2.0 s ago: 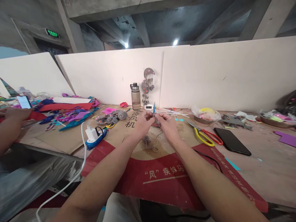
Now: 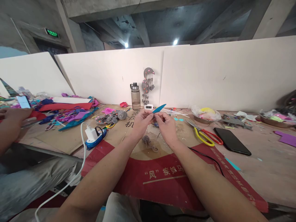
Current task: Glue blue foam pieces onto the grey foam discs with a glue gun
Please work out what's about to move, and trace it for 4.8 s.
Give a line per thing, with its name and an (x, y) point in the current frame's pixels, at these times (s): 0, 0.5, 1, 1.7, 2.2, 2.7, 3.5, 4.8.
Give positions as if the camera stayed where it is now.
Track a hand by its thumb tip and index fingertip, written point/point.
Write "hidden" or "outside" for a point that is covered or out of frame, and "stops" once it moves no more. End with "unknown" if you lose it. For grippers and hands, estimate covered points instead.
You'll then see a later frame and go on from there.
blue and grey foam ornament with string: (156, 112) (144, 107) (142, 106) (142, 108) stops
dark blue glue gun: hidden (157, 124) (157, 118) (157, 108) hidden hidden (156, 111) (155, 111)
left hand: (155, 114)/(152, 114) (143, 107)/(140, 110) (140, 107)/(137, 109) (139, 109)/(139, 111) (140, 110)/(140, 111) (139, 111)/(140, 110) (142, 109)/(139, 112) (142, 109)/(139, 111)

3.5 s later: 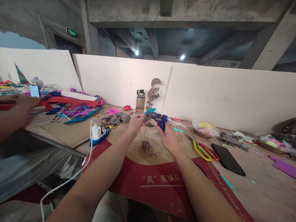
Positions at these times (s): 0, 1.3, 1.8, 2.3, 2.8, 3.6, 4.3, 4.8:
dark blue glue gun: (160, 119) (159, 119) (161, 119) (163, 118) (164, 117) (163, 117) (161, 118) (166, 116)

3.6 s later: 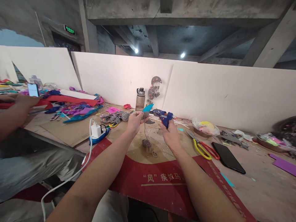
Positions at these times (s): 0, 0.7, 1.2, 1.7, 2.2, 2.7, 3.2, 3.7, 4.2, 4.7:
blue and grey foam ornament with string: (147, 112) (148, 113) (146, 113) (149, 112) (154, 119) (157, 117) (156, 117) (159, 118) stops
dark blue glue gun: (164, 116) (162, 117) (167, 115) (168, 130) (177, 135) stops
left hand: (145, 112)/(144, 114) (147, 112)/(144, 115) (145, 113)/(142, 116) (147, 113)/(144, 115) (152, 119)/(151, 117) (154, 117)/(151, 117) (153, 117)/(150, 118) (155, 119)/(152, 119) (156, 119)/(153, 119) (156, 119)/(154, 120)
right hand: (162, 124)/(163, 117) (159, 125)/(160, 118) (163, 122)/(164, 120) (168, 132)/(171, 132) (152, 124)/(157, 120) (158, 122)/(157, 122) (159, 122)/(158, 122) (163, 121)/(162, 121) stops

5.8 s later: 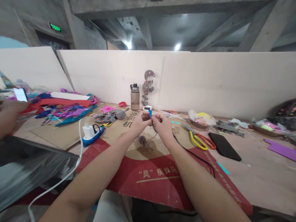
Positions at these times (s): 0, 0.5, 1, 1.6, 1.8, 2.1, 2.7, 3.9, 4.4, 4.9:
blue and grey foam ornament with string: (151, 115) (147, 115) (148, 114) (152, 114) (151, 114) (150, 114) (142, 112) (138, 110) (139, 111) (142, 113)
dark blue glue gun: (170, 129) (170, 129) (170, 129) (170, 129) (170, 129) (170, 129) (170, 129) hidden (152, 111) (150, 115)
left hand: (155, 120)/(150, 116) (151, 119)/(151, 117) (150, 118)/(148, 120) (152, 116)/(151, 117) (152, 116)/(151, 117) (150, 116)/(149, 117) (141, 112)/(141, 113) (138, 110)/(137, 112) (140, 111)/(139, 113) (143, 113)/(142, 115)

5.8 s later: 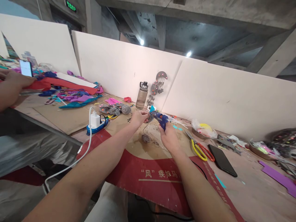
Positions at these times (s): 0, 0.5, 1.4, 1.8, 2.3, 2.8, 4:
blue and grey foam ornament with string: (151, 112) (151, 112) (149, 112) (148, 110) (146, 109) (152, 111) (159, 116)
dark blue glue gun: (161, 118) (161, 118) (161, 119) (160, 118) (162, 118) (166, 129) (164, 128)
left hand: (151, 115)/(150, 116) (150, 114)/(149, 115) (148, 113)/(148, 114) (147, 111)/(146, 112) (145, 110)/(144, 111) (150, 112)/(150, 113) (160, 116)/(157, 117)
right hand: (160, 126)/(161, 121) (160, 126)/(161, 122) (160, 126)/(161, 122) (160, 126)/(161, 122) (162, 126)/(162, 122) (169, 130)/(174, 131) (165, 121)/(164, 123)

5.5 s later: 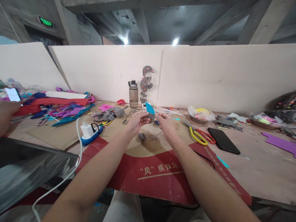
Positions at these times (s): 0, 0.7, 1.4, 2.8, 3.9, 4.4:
left hand: (148, 114)/(148, 114) (148, 113)/(148, 113) (148, 113)/(148, 114) (155, 119)/(152, 115) (154, 114)/(151, 115) (149, 113)/(146, 114)

